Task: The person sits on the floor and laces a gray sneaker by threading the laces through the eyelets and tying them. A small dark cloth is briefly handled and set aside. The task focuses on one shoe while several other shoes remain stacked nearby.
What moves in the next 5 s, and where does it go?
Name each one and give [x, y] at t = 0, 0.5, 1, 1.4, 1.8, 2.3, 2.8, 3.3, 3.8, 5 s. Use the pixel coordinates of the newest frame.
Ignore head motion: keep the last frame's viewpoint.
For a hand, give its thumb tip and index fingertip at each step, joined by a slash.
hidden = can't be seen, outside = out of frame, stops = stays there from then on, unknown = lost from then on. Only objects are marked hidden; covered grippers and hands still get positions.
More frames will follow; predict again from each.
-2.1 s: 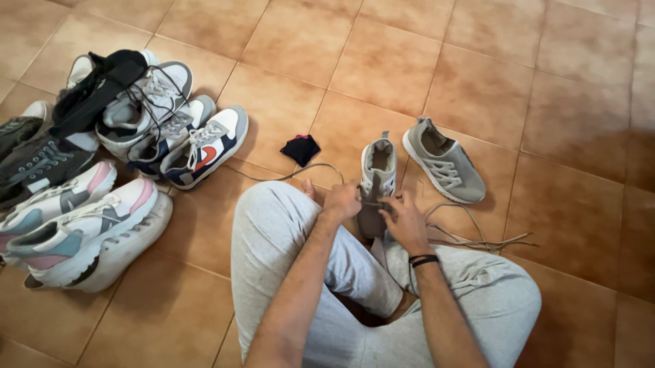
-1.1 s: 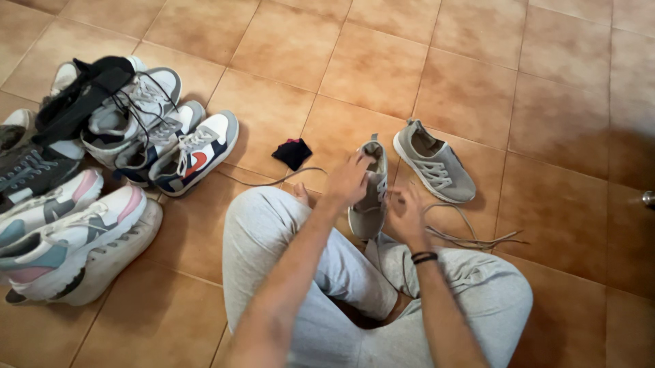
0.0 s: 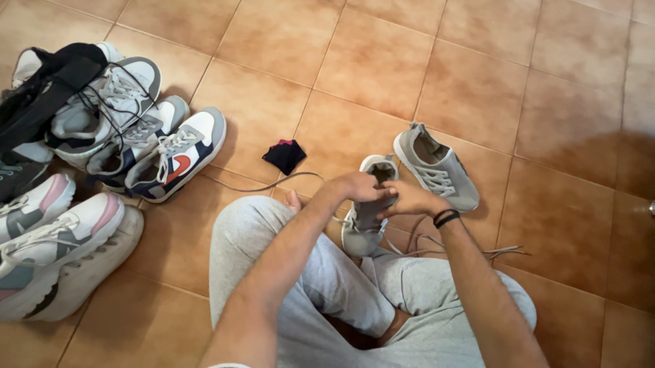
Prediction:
left hand: [395, 194]/[372, 198] [391, 188]/[374, 200] [373, 177]/[367, 175] [345, 224]/[345, 217] [339, 218]/[339, 219] [342, 218]/[342, 220] [346, 220]/[345, 214] [343, 218]/[345, 215] [344, 220]/[346, 214] [349, 232]/[344, 230]
right hand: [380, 217]/[376, 195] [383, 200]/[386, 179] [381, 236]/[383, 231] [383, 233]/[385, 232] [386, 235]/[388, 235] [391, 235]/[393, 235] [383, 232]/[389, 231] [385, 232]/[389, 232] [386, 233]/[391, 233] [402, 252]/[404, 251]

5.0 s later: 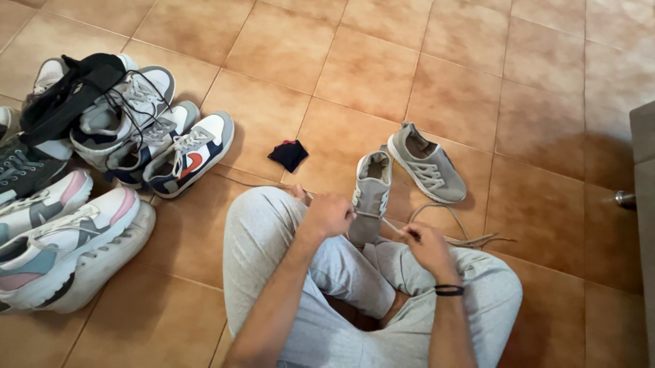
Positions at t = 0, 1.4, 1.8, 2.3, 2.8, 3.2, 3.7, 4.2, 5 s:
gray sneaker: [369, 198] [377, 216] [377, 216] [377, 216] [377, 216] [377, 216] [370, 205] stops
gray shoelace: [368, 215] [377, 230] [404, 294] [415, 298] [376, 231] [364, 223] [363, 218] stops
left hand: [352, 217]/[347, 216] [334, 304]/[328, 297] outside/[443, 360] [422, 349]/[445, 344] [191, 181]/[192, 174] [267, 164]/[222, 150] [345, 215]/[341, 212] [348, 215]/[346, 211] [352, 215]/[346, 211]
right hand: [400, 234]/[402, 233] [486, 332]/[489, 323] [437, 348]/[444, 342] [455, 344]/[468, 336] [600, 285]/[617, 287] [392, 230]/[396, 221] [377, 224]/[382, 223] [378, 222]/[384, 224] [386, 223]/[393, 228]

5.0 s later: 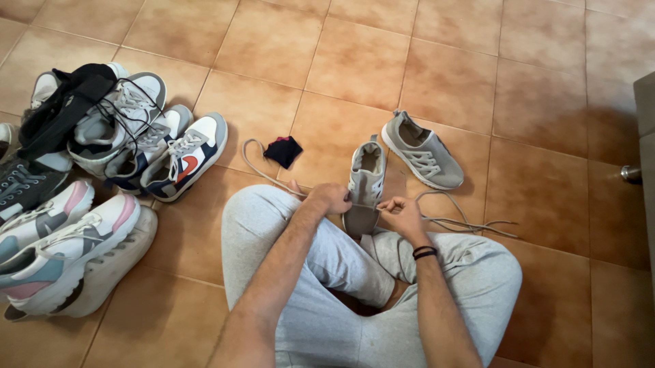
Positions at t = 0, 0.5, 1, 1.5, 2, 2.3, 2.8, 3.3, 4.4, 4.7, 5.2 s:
gray shoelace: [363, 206] [365, 207] [363, 207] [362, 213] [362, 228] [395, 277] [402, 288] [406, 293] [356, 200] stops
left hand: [348, 205]/[342, 201] [346, 203]/[341, 202] [332, 200]/[327, 201] [318, 229]/[310, 231] [321, 287]/[319, 282] [381, 345]/[410, 329] [431, 352]/[435, 350] [438, 335]/[447, 344] [350, 179]/[360, 160] [351, 176]/[359, 159] [355, 185]/[361, 166]
right hand: [382, 211]/[390, 215] [392, 211]/[396, 212] [414, 229]/[417, 231] [450, 252]/[452, 250] [490, 331]/[496, 323] [458, 361]/[465, 357] [442, 345]/[452, 337] [447, 330]/[458, 325] [363, 187]/[371, 160] [368, 188]/[371, 168] [362, 190]/[361, 178]

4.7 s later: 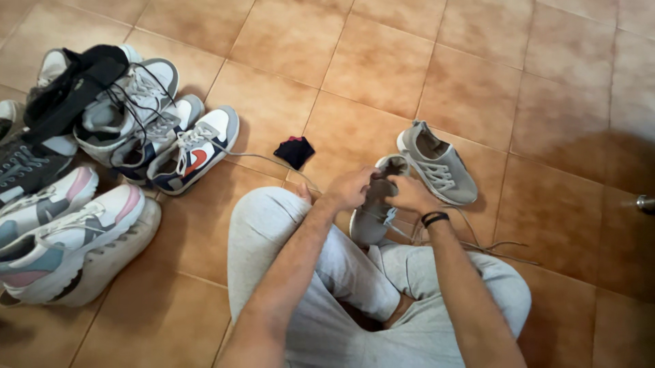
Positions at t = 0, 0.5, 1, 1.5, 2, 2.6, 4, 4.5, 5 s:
gray sneaker: [377, 201] [381, 201] [386, 202] [405, 209] [404, 210] [403, 210] [418, 188] [419, 188] [422, 193]
gray shoelace: [372, 216] [372, 216] [369, 209] [390, 197] [392, 198] [386, 197] [414, 183] [414, 181] [404, 203]
left hand: [367, 189]/[377, 173] [370, 198]/[378, 180] [364, 182]/[373, 166] [381, 204]/[383, 178] [368, 210]/[396, 180] [366, 202]/[393, 176] [396, 197]/[390, 194] [391, 195]/[388, 196] [340, 231]/[337, 249]
right hand: [383, 202]/[387, 182] [376, 204]/[375, 191] [385, 211]/[377, 206] [414, 210]/[408, 205] [412, 209]/[400, 200] [410, 220]/[398, 201] [443, 212]/[433, 184] [450, 209]/[437, 183] [451, 208]/[440, 184]

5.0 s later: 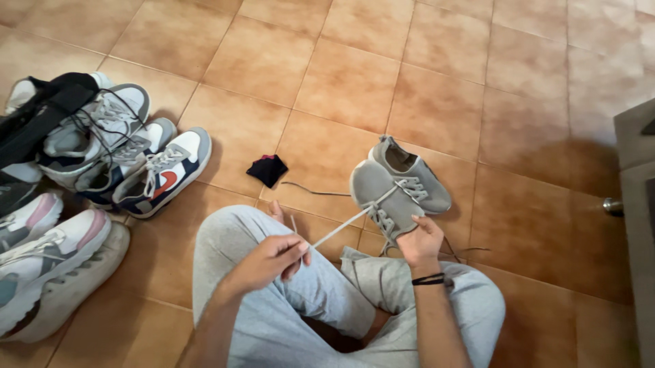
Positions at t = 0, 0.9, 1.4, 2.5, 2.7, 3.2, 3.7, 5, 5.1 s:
gray sneaker: [389, 204] [357, 230] [356, 226] [356, 226] [356, 226] [351, 217] [357, 213] stops
gray shoelace: [360, 215] [344, 245] [344, 248] [349, 245] [349, 248] [345, 235] [353, 228] [355, 234] [355, 235]
left hand: [306, 246]/[304, 265] outside [389, 359]/outside [331, 214]/[330, 202] [347, 215]/[342, 202] [334, 204]/[334, 203] [342, 212]/[339, 210] [319, 226]/[319, 225] [318, 226]/[318, 224]
right hand: [417, 217]/[406, 194] [367, 222]/[370, 209] [401, 319]/[379, 311] [433, 269]/[441, 257] [372, 257]/[381, 249] [357, 239]/[359, 235] [373, 240]/[375, 238] [392, 253]/[388, 258] [398, 256]/[393, 262]

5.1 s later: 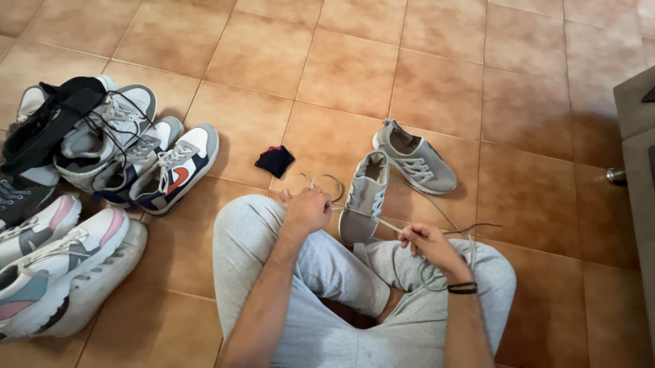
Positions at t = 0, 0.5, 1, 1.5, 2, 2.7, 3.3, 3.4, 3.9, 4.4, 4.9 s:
gray shoelace: [363, 215] [373, 219] [383, 224] [389, 227] [405, 237] [394, 235] [382, 230] [383, 226] [364, 212] [359, 206] [353, 207]
left hand: [326, 208]/[326, 207] [325, 215]/[322, 212] [318, 217]/[319, 215] [312, 215]/[316, 210] [392, 235]/[400, 231] [452, 276]/[454, 275] [386, 208]/[391, 203] [349, 186]/[351, 182] [346, 200]/[338, 196] stops
right hand: [406, 233]/[401, 239] [441, 259]/[436, 266] [476, 279]/[466, 283] [530, 297]/[534, 288] [568, 316]/[570, 306] [629, 349]/[641, 334] [556, 302]/[555, 289] [506, 263]/[513, 249] [371, 203]/[367, 209] [360, 203]/[361, 199] [358, 201]/[360, 198]

